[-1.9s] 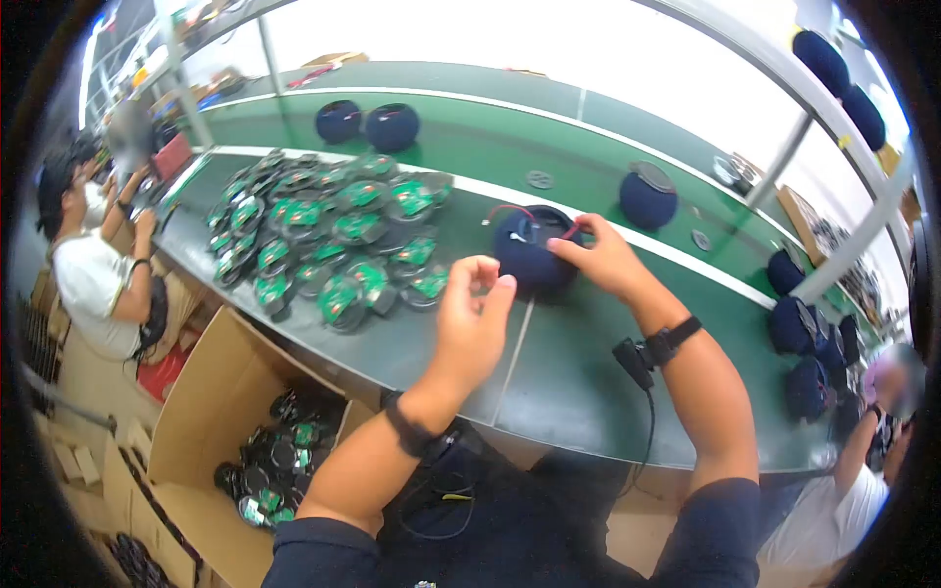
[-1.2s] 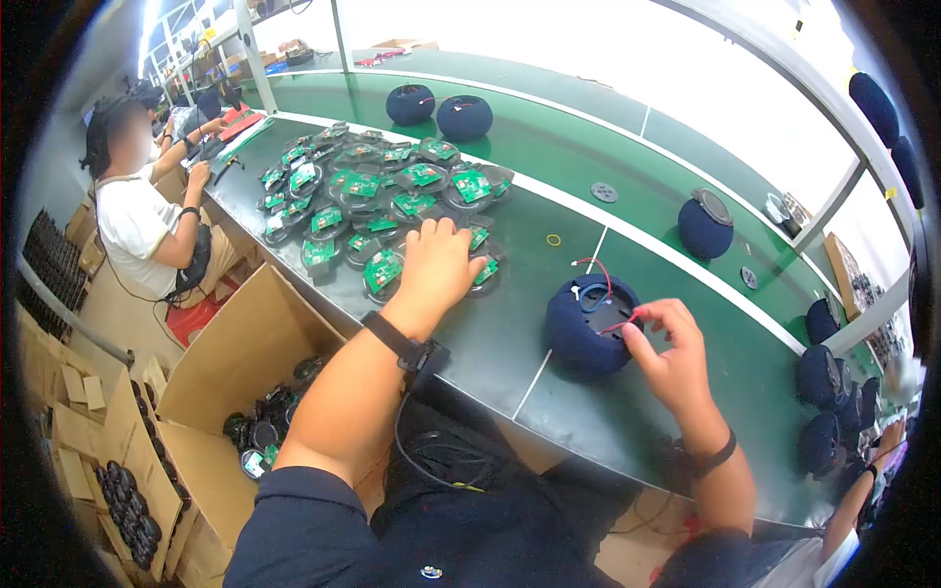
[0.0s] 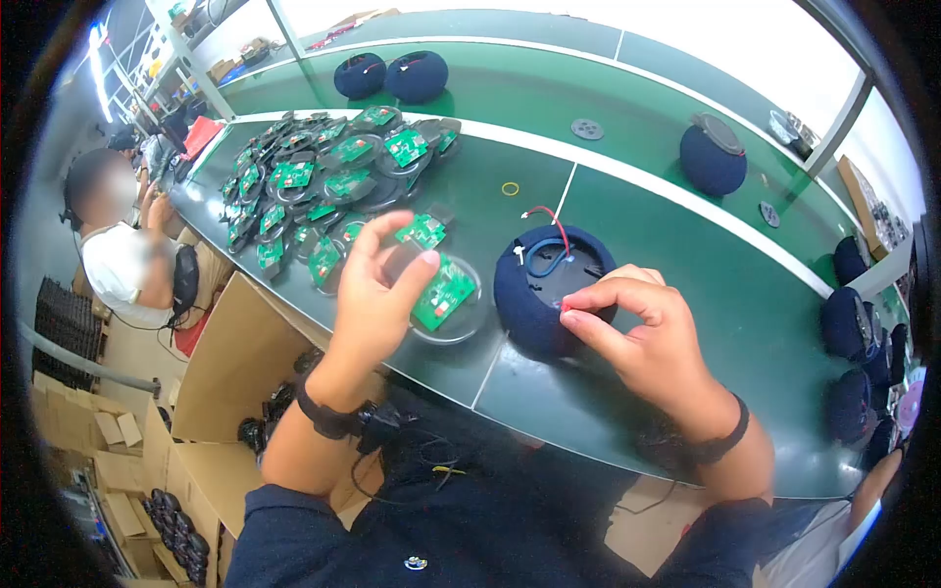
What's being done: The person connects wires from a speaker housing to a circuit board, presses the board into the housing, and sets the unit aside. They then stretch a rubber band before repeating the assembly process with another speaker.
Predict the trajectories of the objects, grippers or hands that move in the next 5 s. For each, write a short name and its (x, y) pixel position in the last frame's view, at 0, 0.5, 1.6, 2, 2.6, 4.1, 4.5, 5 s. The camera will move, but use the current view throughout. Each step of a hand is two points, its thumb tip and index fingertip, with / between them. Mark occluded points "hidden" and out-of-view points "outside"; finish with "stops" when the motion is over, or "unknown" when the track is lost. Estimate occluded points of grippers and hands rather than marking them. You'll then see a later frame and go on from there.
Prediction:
green circuit board on round black cover: (440, 295) (536, 303) (568, 282) (564, 288) (556, 296) (514, 272) (518, 267) (525, 270)
left hand: (429, 255)/(420, 222) (512, 305)/(498, 246) (551, 281)/(541, 217) (542, 282)/(531, 221) (535, 288)/(517, 237) (489, 273)/(473, 227) (493, 272)/(476, 224) (505, 278)/(483, 224)
right hand: (573, 322)/(573, 310) (566, 341)/(569, 328) (589, 321)/(596, 315) (590, 316)/(588, 318) (586, 315)/(587, 311) (558, 272)/(557, 275) (561, 264)/(561, 270) (557, 278)/(555, 274)

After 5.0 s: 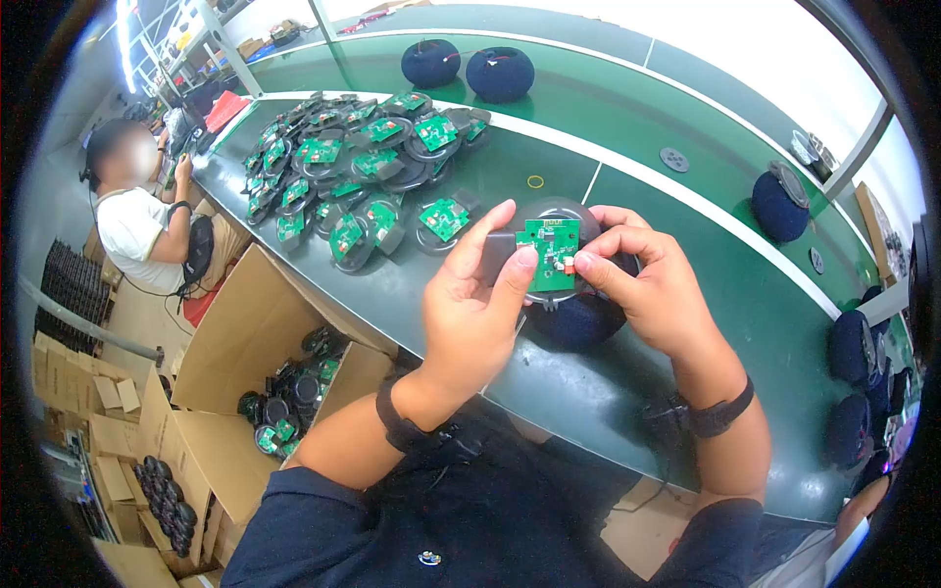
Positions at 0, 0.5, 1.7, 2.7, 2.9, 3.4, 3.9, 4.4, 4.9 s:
navy fabric speaker housing with wires: (578, 306) (578, 306) (578, 306) (582, 299) (582, 300) (587, 282) (587, 285) (692, 221) (701, 198)
green circuit board on round black cover: (550, 254) (558, 231) (615, 226) (590, 290) (590, 290) (595, 280) (593, 278) (705, 191) (714, 176)
small gray button disc: hidden hidden hidden hidden hidden hidden hidden (649, 118) (629, 119)
left hand: (530, 260)/(511, 207) (539, 226)/(530, 182) (599, 215)/(617, 182) (562, 276)/(580, 244) (575, 277)/(586, 251) (596, 223)/(581, 229) (593, 267)/(601, 246) (629, 127)/(627, 118) (615, 136)/(613, 132)
right hand: (581, 267)/(578, 263) (629, 217)/(612, 211) (646, 229)/(604, 234) (574, 336)/(602, 200) (569, 332)/(598, 203) (569, 320)/(615, 188) (563, 315)/(616, 200) (679, 211)/(722, 177) (688, 193)/(729, 173)

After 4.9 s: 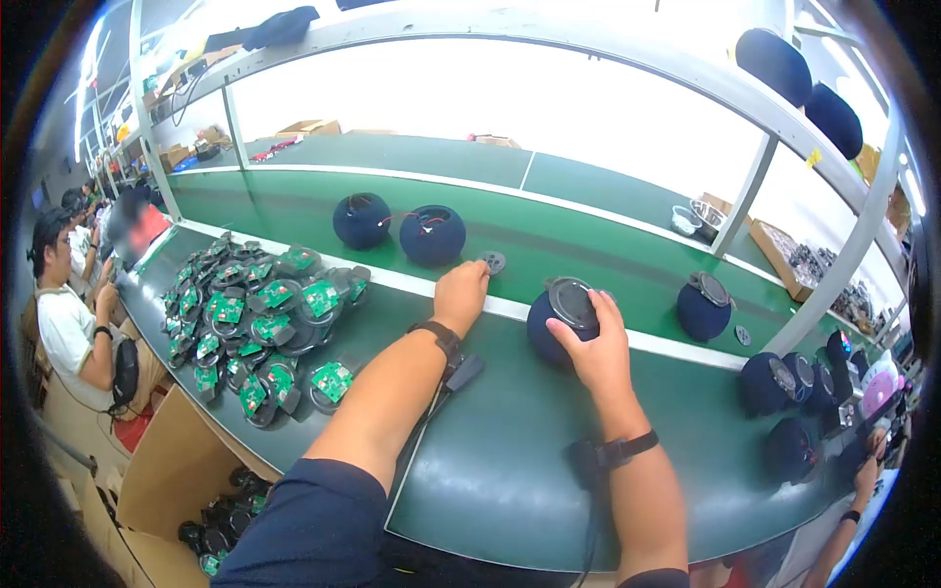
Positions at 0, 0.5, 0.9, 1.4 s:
navy fabric speaker housing with wires: (566, 323) (560, 272) (553, 265) (553, 265)
green circuit board on round black cover: (573, 303) (563, 246) stops
left hand: (485, 277)/(483, 273) (467, 257)/(445, 232) (460, 254)/(433, 221) (471, 258)/(455, 237)
right hand: (549, 325)/(592, 292) (543, 259)/(586, 241) (627, 269)/(615, 287) (605, 289)/(593, 314)

